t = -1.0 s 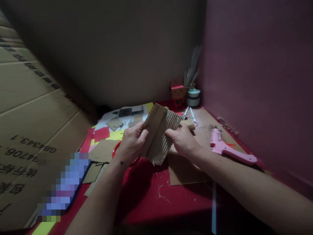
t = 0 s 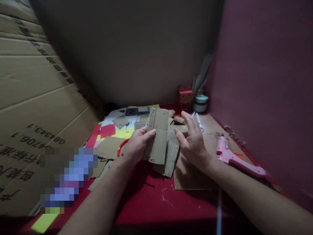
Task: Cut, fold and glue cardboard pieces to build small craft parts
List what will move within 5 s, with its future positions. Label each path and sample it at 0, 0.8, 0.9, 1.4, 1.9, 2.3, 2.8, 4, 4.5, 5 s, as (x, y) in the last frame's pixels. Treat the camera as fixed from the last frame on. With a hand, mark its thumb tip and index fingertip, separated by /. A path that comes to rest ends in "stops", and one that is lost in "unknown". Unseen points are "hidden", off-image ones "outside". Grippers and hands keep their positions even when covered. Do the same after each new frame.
smooth-faced cardboard rectangle: (157, 136) (168, 133) (166, 132) (170, 131) (172, 129) (175, 128) stops
left hand: (159, 131)/(160, 127) (167, 139)/(166, 143) (166, 138)/(165, 142) (166, 140)/(166, 140) (166, 140)/(166, 142) (166, 136)/(167, 133) (170, 143)/(174, 141) (167, 143)/(170, 145) (171, 146)/(173, 146) (170, 148)/(173, 149)
right hand: (177, 130)/(180, 114) (171, 133)/(170, 131) (169, 137)/(167, 136) (171, 135)/(172, 137) (180, 127)/(170, 135) (181, 124)/(166, 131) (177, 124)/(168, 130) (175, 126)/(169, 134) stops

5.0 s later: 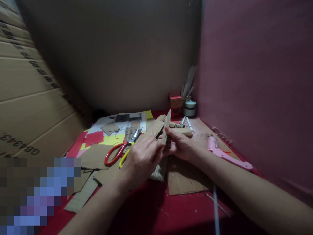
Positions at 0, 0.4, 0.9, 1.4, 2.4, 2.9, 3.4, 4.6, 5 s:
smooth-faced cardboard rectangle: (166, 127) (167, 124) (168, 123) (164, 125) (148, 128) (141, 126) (144, 126) hidden (146, 126)
thin brown paper strip: hidden hidden hidden hidden hidden hidden hidden (127, 117) (148, 197)
left hand: (162, 149)/(165, 150) (162, 146)/(162, 152) (161, 146)/(161, 154) (162, 150)/(156, 157) (159, 139)/(155, 146) (157, 143)/(154, 149) (154, 143)/(152, 150) (120, 122)/(116, 125) (135, 129)/(132, 142)
right hand: (166, 127)/(160, 136) (165, 128)/(160, 136) (162, 131)/(161, 134) (158, 136)/(160, 135) (156, 153)/(148, 134) (159, 142)/(157, 150) (160, 143)/(160, 151) unknown

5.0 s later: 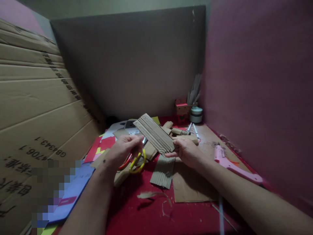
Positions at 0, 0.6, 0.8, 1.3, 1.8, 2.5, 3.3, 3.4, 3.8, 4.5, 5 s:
smooth-faced cardboard rectangle: (154, 134) (152, 139) (150, 138) (152, 134) (150, 142) (148, 146) (148, 151) (148, 151) (149, 148) (153, 137) (153, 134)
left hand: (144, 137)/(141, 150) (150, 139)/(148, 142) (151, 139)/(148, 144) (153, 137)/(152, 152) (167, 151)/(171, 144) (164, 148)/(167, 146) (161, 143)/(161, 146) (162, 144)/(161, 145) (165, 145)/(162, 147) (165, 147)/(166, 149) (164, 148)/(165, 151)
right hand: (172, 145)/(174, 145) (167, 153)/(161, 144) (167, 151)/(163, 147) (171, 147)/(170, 145) (165, 153)/(170, 154) (167, 155)/(167, 154) (166, 156)/(166, 155) (165, 156)/(165, 155) (166, 152)/(165, 156) (168, 147)/(167, 150) (169, 151)/(159, 151)

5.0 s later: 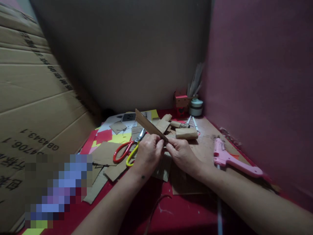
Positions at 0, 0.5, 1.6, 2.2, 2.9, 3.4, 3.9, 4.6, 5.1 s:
smooth-faced cardboard rectangle: (151, 127) (148, 129) (148, 130) (150, 131) (145, 132) (151, 131) (151, 131) stops
left hand: (161, 141)/(163, 144) (159, 142)/(161, 146) (157, 138)/(157, 143) (148, 134)/(148, 140) (161, 140)/(164, 142) (161, 141)/(161, 145) (162, 141)/(161, 144) (163, 144)/(163, 147) (146, 134)/(147, 134)
right hand: (167, 144)/(157, 144) (166, 143)/(159, 149) (165, 143)/(159, 147) (166, 142)/(165, 147) (166, 142)/(167, 144) (164, 143)/(166, 148) (167, 140)/(170, 142) stops

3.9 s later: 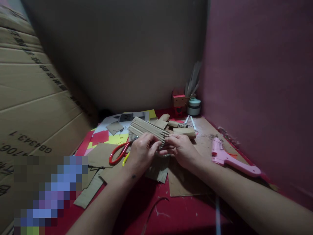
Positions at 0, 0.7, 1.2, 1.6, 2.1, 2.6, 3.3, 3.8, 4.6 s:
smooth-faced cardboard rectangle: (148, 131) (148, 132) (150, 133) (143, 136) (146, 135) (145, 136) (169, 127) (164, 132) (162, 135)
left hand: (159, 142)/(159, 145) (161, 145)/(161, 147) (142, 134)/(143, 135) (153, 136)/(154, 140) (158, 144)/(158, 146) (123, 125)/(116, 125) (148, 135)/(146, 133) (159, 141)/(159, 142) (158, 148)/(160, 156)
right hand: (164, 140)/(168, 143) (165, 143)/(169, 145) (166, 142)/(167, 144) (161, 145)/(165, 147) (163, 144)/(167, 145) (167, 144)/(167, 143) (166, 134)/(169, 114) (162, 137)/(162, 128) (158, 145)/(155, 136)

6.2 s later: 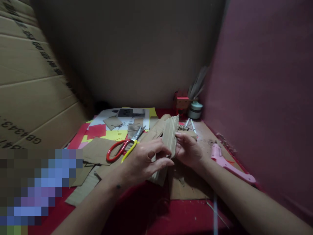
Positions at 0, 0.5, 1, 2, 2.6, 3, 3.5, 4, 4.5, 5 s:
smooth-faced cardboard rectangle: (170, 137) (169, 130) (157, 143) (152, 143) (157, 141) (150, 131) (160, 129) (160, 135) stops
left hand: (172, 160)/(171, 159) (169, 153)/(171, 156) (158, 135)/(159, 134) (152, 129)/(152, 127) (164, 141)/(164, 135) (158, 135)/(156, 139) (165, 161)/(170, 143) (160, 145)/(162, 142) (163, 147)/(165, 137) (162, 146)/(164, 137)
right hand: (176, 134)/(169, 134) (176, 137)/(169, 137) (168, 151)/(160, 155) (159, 159)/(160, 163) (166, 155)/(158, 141) (166, 153)/(158, 141) (164, 147)/(157, 139) (165, 146)/(159, 144) (166, 147)/(160, 143) (167, 147)/(161, 141)

